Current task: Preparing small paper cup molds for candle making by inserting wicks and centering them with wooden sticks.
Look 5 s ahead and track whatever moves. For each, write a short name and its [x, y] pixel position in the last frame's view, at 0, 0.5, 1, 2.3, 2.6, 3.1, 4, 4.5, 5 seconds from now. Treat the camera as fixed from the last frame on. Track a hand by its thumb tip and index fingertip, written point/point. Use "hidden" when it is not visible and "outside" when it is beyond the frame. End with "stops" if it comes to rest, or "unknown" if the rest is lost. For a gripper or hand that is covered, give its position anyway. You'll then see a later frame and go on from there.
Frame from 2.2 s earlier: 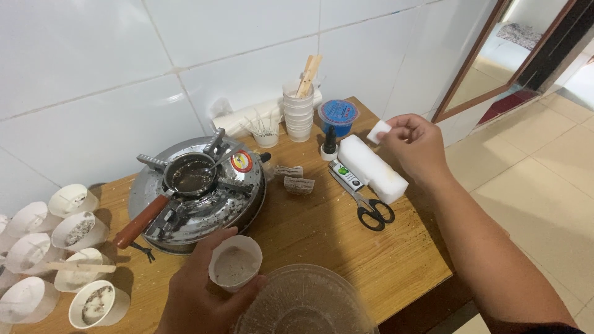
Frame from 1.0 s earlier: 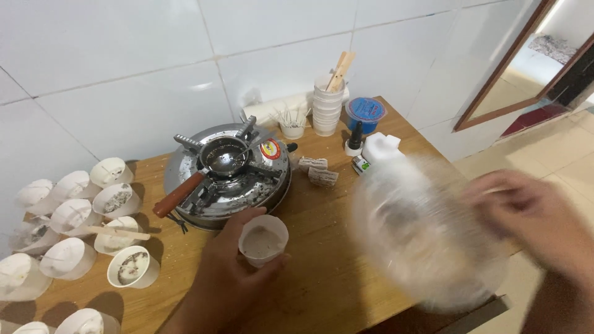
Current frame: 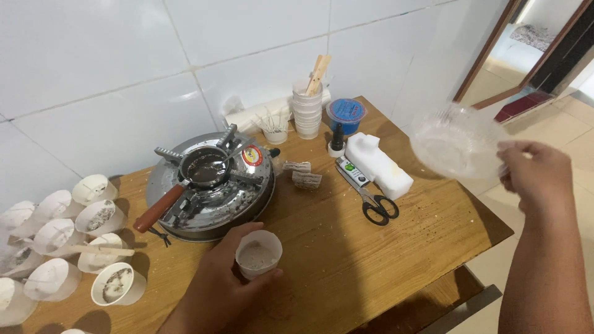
clear plastic bowl: [459, 144] [357, 226] [339, 234] [339, 234] [339, 234] [344, 234] [377, 99] [355, 110] [355, 110]
round blue tub: [345, 115] [345, 115] [345, 115] [351, 201] [339, 232] [344, 229] [380, 99] [354, 111] [354, 111]
empty white paper cup: [258, 254] [263, 265] [263, 265] [263, 265] [263, 265] [263, 265] [263, 265] [266, 265] [271, 266]
left hand: [279, 272]/[262, 227] [284, 288]/[269, 230] [286, 294]/[271, 229] [287, 290]/[272, 229] [287, 290]/[272, 228] [288, 291]/[274, 230] [285, 287]/[270, 228] [291, 294]/[276, 229] [288, 297]/[280, 229]
right hand: [501, 150]/[499, 153] [400, 201]/[388, 196] [385, 132]/[402, 113] [376, 228]/[331, 187] [357, 262]/[316, 216] [386, 212]/[380, 220] [412, 96]/[416, 113] [389, 86]/[410, 100] [306, 156]/[309, 157]

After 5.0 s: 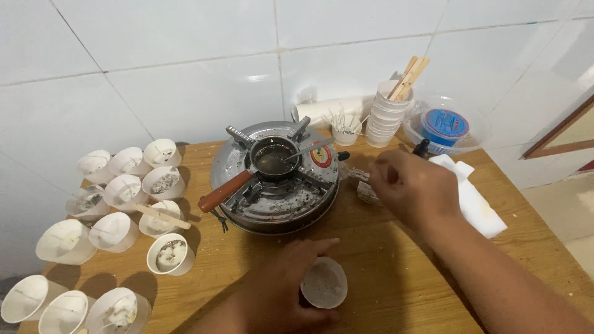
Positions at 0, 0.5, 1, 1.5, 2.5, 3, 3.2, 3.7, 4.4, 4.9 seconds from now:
candle wick with metal tab: hidden hidden [368, 126] [320, 226] [289, 248] [300, 250] [303, 250] [305, 249] [333, 141] [350, 76]
black-handled scissors: [443, 239] [443, 239] [443, 239] [443, 239] [443, 239] [433, 230] [429, 227] [438, 262] [492, 209] [377, 130]
left hand: [333, 319]/[336, 242] [332, 328]/[336, 243] [335, 306]/[329, 241] [317, 277]/[315, 246] [298, 256]/[292, 270] [299, 262]/[302, 260] [299, 263]/[300, 261] [303, 258]/[301, 257] [324, 190]/[318, 197] [347, 83]/[341, 84]
right hand: [379, 169]/[381, 169] [383, 150]/[378, 150] [378, 136]/[382, 139] [340, 239]/[338, 232] [403, 239]/[429, 241] [442, 253]/[448, 247] [445, 250]/[446, 241] [454, 283]/[461, 274] [495, 227]/[478, 201] [383, 135]/[364, 132]

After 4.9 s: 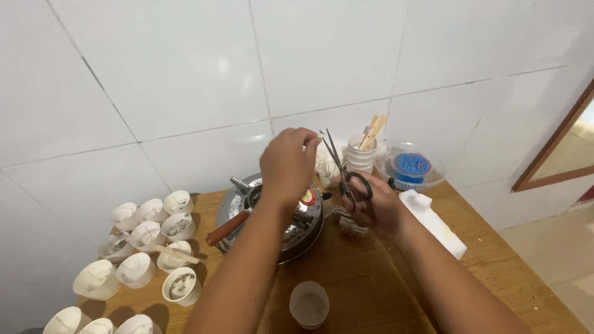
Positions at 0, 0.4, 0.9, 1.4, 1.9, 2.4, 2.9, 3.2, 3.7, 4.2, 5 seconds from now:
candle wick with metal tab: [319, 135] [326, 142] [326, 147] [326, 149] [326, 147] [325, 146] [324, 144] [326, 144] [325, 145] hidden hidden
left hand: [317, 141]/[314, 141] [318, 145]/[318, 145] [319, 148]/[320, 150] [319, 148]/[321, 152] [317, 152]/[318, 154] [316, 151]/[315, 153] [319, 147]/[318, 149] [321, 146]/[321, 149] [319, 147]/[321, 150] [319, 150]/[319, 153] [318, 152]/[318, 156]

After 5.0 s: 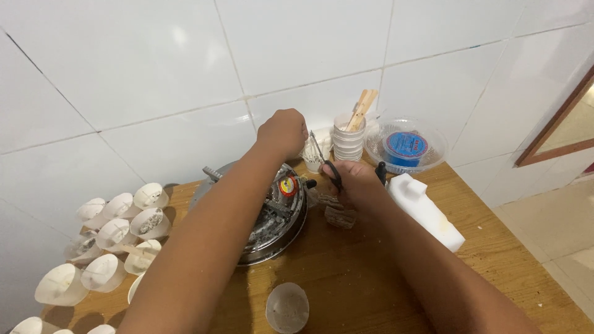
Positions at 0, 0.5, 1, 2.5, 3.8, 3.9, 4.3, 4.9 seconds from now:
candle wick with metal tab: hidden hidden [308, 128] [250, 273] [255, 283] stops
black-handled scissors: [325, 164] [327, 162] [328, 163] [330, 169] [331, 177] [331, 178] [337, 174] [342, 171]
left hand: [301, 135]/[301, 140] [302, 133]/[301, 138] [300, 128]/[301, 133] [236, 289]/[242, 276] [254, 288]/[249, 288] stops
right hand: [325, 166]/[323, 173] [326, 161]/[325, 172] [326, 161]/[328, 174] [336, 180]/[333, 180] [336, 179]/[334, 179] [336, 179]/[334, 178] [348, 168]/[337, 176] [357, 160]/[336, 171]

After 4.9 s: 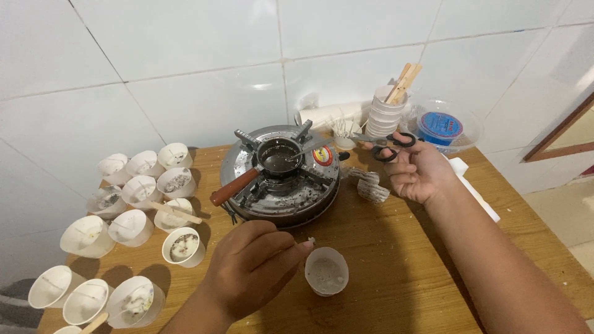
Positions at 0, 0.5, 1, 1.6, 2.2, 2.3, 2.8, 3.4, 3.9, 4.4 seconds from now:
candle wick with metal tab: [310, 241] [308, 240] [307, 241] [307, 236] [308, 235] [304, 238] [305, 248] [305, 247] [312, 249] [297, 247]
black-handled scissors: [383, 144] [382, 146] [382, 148] [407, 165] [392, 198] stops
left hand: [307, 247]/[306, 244] [305, 245]/[304, 245] [304, 247]/[304, 245] [301, 247]/[306, 241] [298, 238]/[306, 225] [300, 239]/[304, 214] [307, 252]/[306, 209] [308, 250]/[304, 210] [310, 248]/[314, 239] [298, 241]/[305, 242]
right hand: [394, 136]/[370, 146] [397, 135]/[374, 148] [395, 139]/[369, 152] [405, 160]/[394, 171] [401, 189]/[414, 197] [374, 189]/[385, 194] [316, 254]/[308, 245] [311, 257]/[311, 252] [322, 266]/[314, 240] [326, 251]/[336, 248]

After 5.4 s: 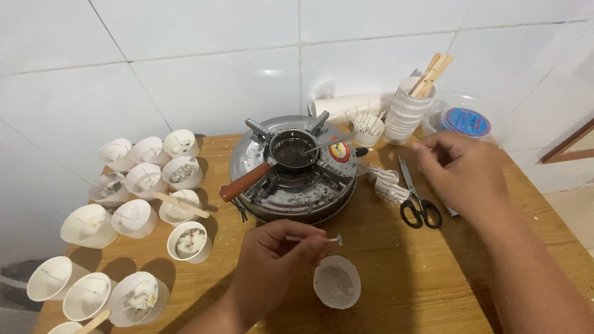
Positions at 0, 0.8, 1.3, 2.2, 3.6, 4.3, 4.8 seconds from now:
candle wick with metal tab: [317, 239] [327, 240] [332, 251] [321, 270] [323, 278] stops
round metal portable stove: [293, 170] [293, 170] [293, 170] [293, 170] [294, 170] [279, 161] [276, 160]
small melting pot with wooden handle: [293, 150] [293, 150] [293, 150] [293, 150] [295, 149] [275, 140] [273, 140]
metal spoon: [329, 143] [329, 143] [329, 143] [329, 143] [329, 142] [308, 136] [306, 136]
left hand: [321, 241]/[323, 239] [322, 244]/[327, 238] [331, 252]/[331, 250] [324, 277]/[342, 234] [286, 263]/[287, 242] [279, 254]/[265, 238] [293, 262]/[268, 270]
right hand: [418, 147]/[419, 156] [384, 184]/[394, 196] [381, 190]/[387, 192] [485, 147]/[500, 162] [373, 213]/[346, 208] [349, 226]/[318, 201] [384, 194]/[391, 170]

